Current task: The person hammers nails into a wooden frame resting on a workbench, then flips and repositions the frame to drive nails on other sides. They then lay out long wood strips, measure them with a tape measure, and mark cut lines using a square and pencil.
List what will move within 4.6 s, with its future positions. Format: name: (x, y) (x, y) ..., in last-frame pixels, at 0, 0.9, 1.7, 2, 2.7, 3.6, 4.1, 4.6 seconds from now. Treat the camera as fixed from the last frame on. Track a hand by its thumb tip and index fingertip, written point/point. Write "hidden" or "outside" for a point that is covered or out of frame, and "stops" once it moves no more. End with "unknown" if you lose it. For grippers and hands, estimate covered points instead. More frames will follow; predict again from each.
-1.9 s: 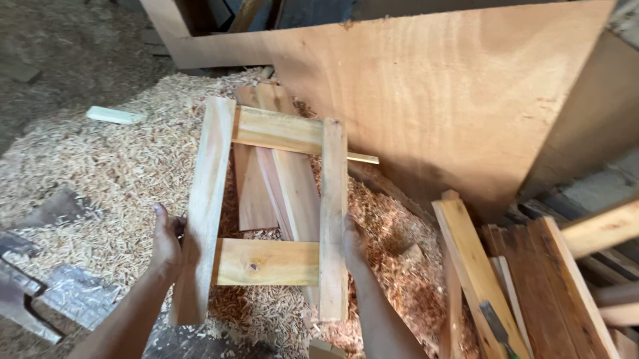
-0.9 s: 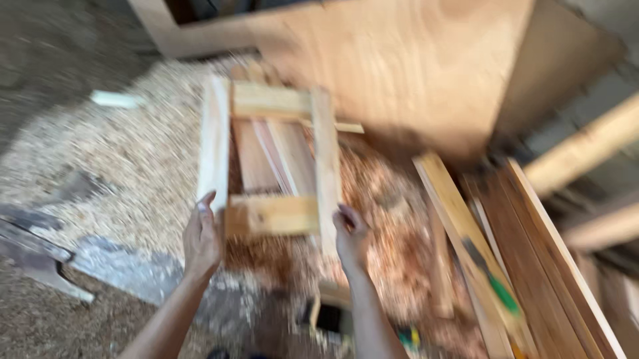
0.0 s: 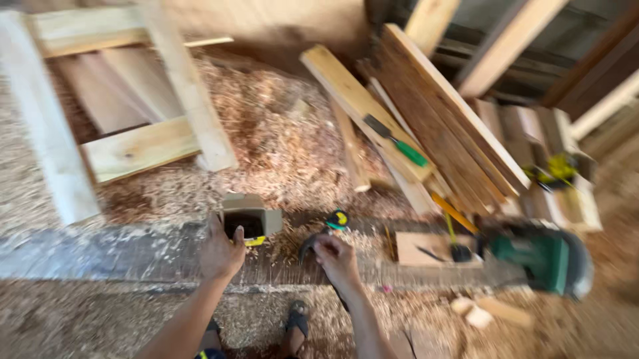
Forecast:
open cardboard nail box: (246, 221) (316, 243) (297, 235) stops
claw hammer with black handle: (326, 265) (380, 268) (355, 255) stops
chisel with green handle: (395, 141) (395, 141) (395, 141) (387, 143) (382, 152) (319, 139) (321, 149) (321, 149)
flat yellowish plank: (365, 113) (365, 113) (365, 113) (365, 113) (365, 113) (365, 113) (364, 119) (328, 123)
left hand: (241, 225)/(215, 214) (301, 244)/(295, 254) (347, 204)/(334, 182) (366, 187)/(355, 170) (360, 195)/(351, 187) (311, 211)/(300, 207) (353, 184)/(346, 176) (348, 180)/(343, 175)
right hand: (316, 248)/(316, 241) (387, 299)/(391, 287) (391, 207)/(392, 201) (398, 159)/(406, 149) (387, 171)/(393, 165) (324, 156)/(331, 140) (377, 166)/(390, 129) (348, 176)/(354, 147)

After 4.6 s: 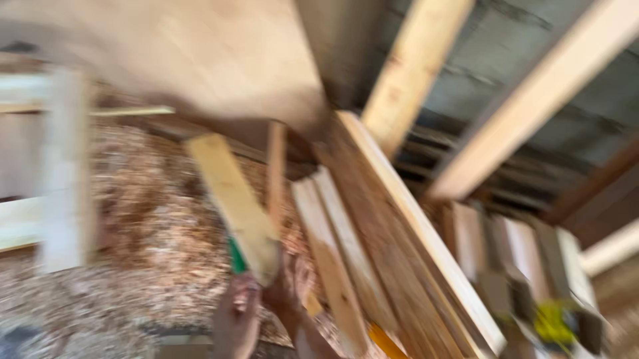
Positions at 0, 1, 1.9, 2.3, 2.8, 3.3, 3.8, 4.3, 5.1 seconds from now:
rectangular wooden frame: (42, 170) (42, 170) (42, 170) (42, 170) (42, 170) (37, 167) (155, 191) (169, 187) (117, 193)
flat yellowish plank: (243, 214) (224, 229) stops
long pale L-shaped wood piece: (351, 244) (263, 230) (162, 256) outside outside outside (42, 221) (33, 221) outside
long pale L-shaped wood piece with dark knot: (327, 264) (327, 264) (239, 221) outside outside outside outside outside outside
left hand: (256, 292)/(252, 283) (296, 274)/(251, 238) (128, 300)/(149, 270) outside outside outside outside/(1, 241) (25, 249)/(47, 218) outside
right hand: (263, 284)/(281, 245) (322, 280)/(316, 270) (217, 278)/(242, 257) outside outside (28, 264)/(28, 205) (107, 231)/(163, 199) (104, 195)/(180, 182) outside

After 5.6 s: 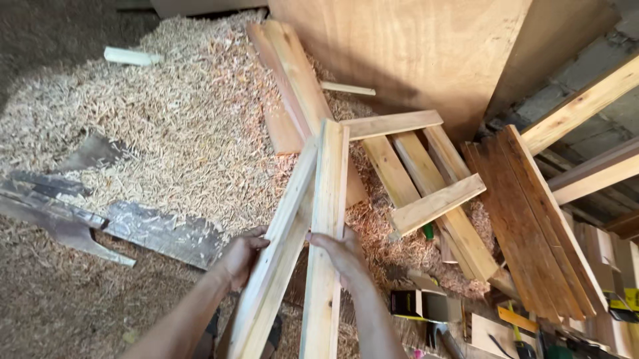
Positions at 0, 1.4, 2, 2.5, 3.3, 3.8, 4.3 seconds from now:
long pale L-shaped wood piece: (277, 254) (293, 229) (293, 237) (293, 237) (301, 238) (319, 231) (311, 234)
long pale L-shaped wood piece with dark knot: (326, 241) (347, 268) (265, 238) (262, 228) (253, 233) (266, 229) (272, 234)
left hand: (274, 241)/(278, 225) (301, 233)/(292, 225) (266, 257)/(283, 215) (262, 218)/(216, 190) (259, 229)/(239, 223) (275, 223)/(267, 213) (286, 239)/(267, 218)
right hand: (306, 241)/(322, 227) (323, 273)/(345, 254) (321, 222)/(352, 194) (269, 266)/(290, 232) (299, 246)/(311, 241) (333, 231)/(322, 233) (306, 245)/(327, 240)

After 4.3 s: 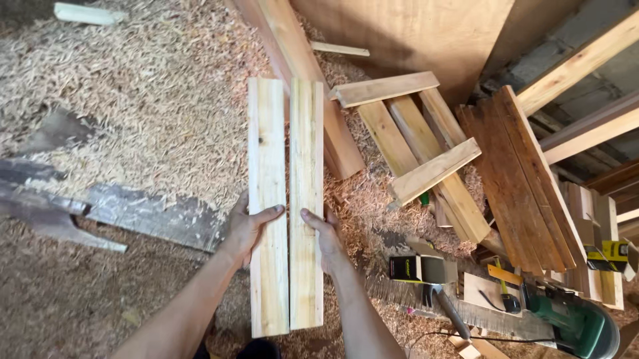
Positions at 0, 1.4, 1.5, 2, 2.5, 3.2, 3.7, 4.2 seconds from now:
long pale L-shaped wood piece: (307, 204) (251, 190) (246, 187) (246, 187) (246, 187) (260, 196) (240, 200) (320, 229)
long pale L-shaped wood piece with dark knot: (269, 207) (212, 211) (207, 210) (209, 217) (210, 247) (226, 250) stops
left hand: (282, 211)/(260, 191) (249, 254)/(258, 214) (258, 258)/(277, 231) (256, 264)/(272, 234) (276, 282)/(279, 243) (202, 146)/(168, 140) (176, 168)/(146, 150) (387, 257)/(381, 235)
right hand: (303, 216)/(323, 210) (300, 218)/(311, 210) (313, 236)/(334, 226) (326, 255)/(336, 259) (330, 264)/(339, 262) (347, 234)/(341, 242) (345, 229)/(339, 232) (415, 274)/(410, 267)

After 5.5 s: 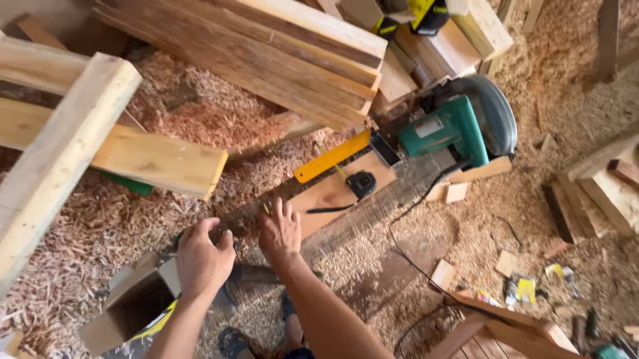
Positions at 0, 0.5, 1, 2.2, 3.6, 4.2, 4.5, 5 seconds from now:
green and yellow tape measure: (183, 239) (215, 222) (251, 204) (393, 71) stops
black tape measure with yellow blade: (360, 183) (360, 183) (360, 183) (356, 193) outside outside outside outside
yellow pencil: (266, 208) hidden hidden hidden (138, 238) (106, 293) (92, 318) (70, 357)
try square with orange blade: (333, 156) (333, 156) (333, 156) (324, 160) (296, 195) stops
left hand: (230, 230)/(216, 218) (205, 245)/(201, 226) (268, 210)/(253, 190) (361, 188)/(336, 187) outside outside outside outside
right hand: (264, 228)/(261, 214) (260, 205)/(264, 200) (253, 210)/(258, 199) (359, 143)/(357, 136) (107, 254)/(118, 246) (114, 334)/(161, 299) (111, 321)/(139, 317) (58, 357)/(61, 339)

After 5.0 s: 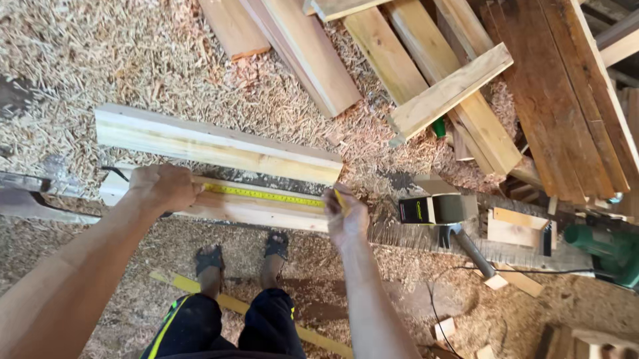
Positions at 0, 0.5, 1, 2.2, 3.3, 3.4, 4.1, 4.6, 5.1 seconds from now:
black tape measure with yellow blade: (178, 187) (180, 189) (181, 189) (182, 189) (174, 157) (174, 157) (171, 156) (170, 156) (172, 202)
yellow pencil: (340, 199) (358, 210) (362, 210) (341, 194) (362, 183) (352, 186) (308, 169) (305, 168) (379, 199)
left hand: (204, 190)/(182, 201) (203, 190)/(179, 200) (205, 192)/(193, 201) (198, 199)/(179, 202) (201, 155)/(195, 146) (198, 154)/(183, 156) (198, 152)/(173, 173) (199, 151)/(178, 167) (222, 193)/(216, 196)
right hand: (341, 195)/(336, 184) (350, 207)/(357, 201) (348, 208)/(352, 205) (328, 182)/(325, 179) (370, 169)/(350, 163) (342, 169)/(336, 163) (283, 160)/(287, 162) (281, 160)/(283, 162) (373, 185)/(381, 179)

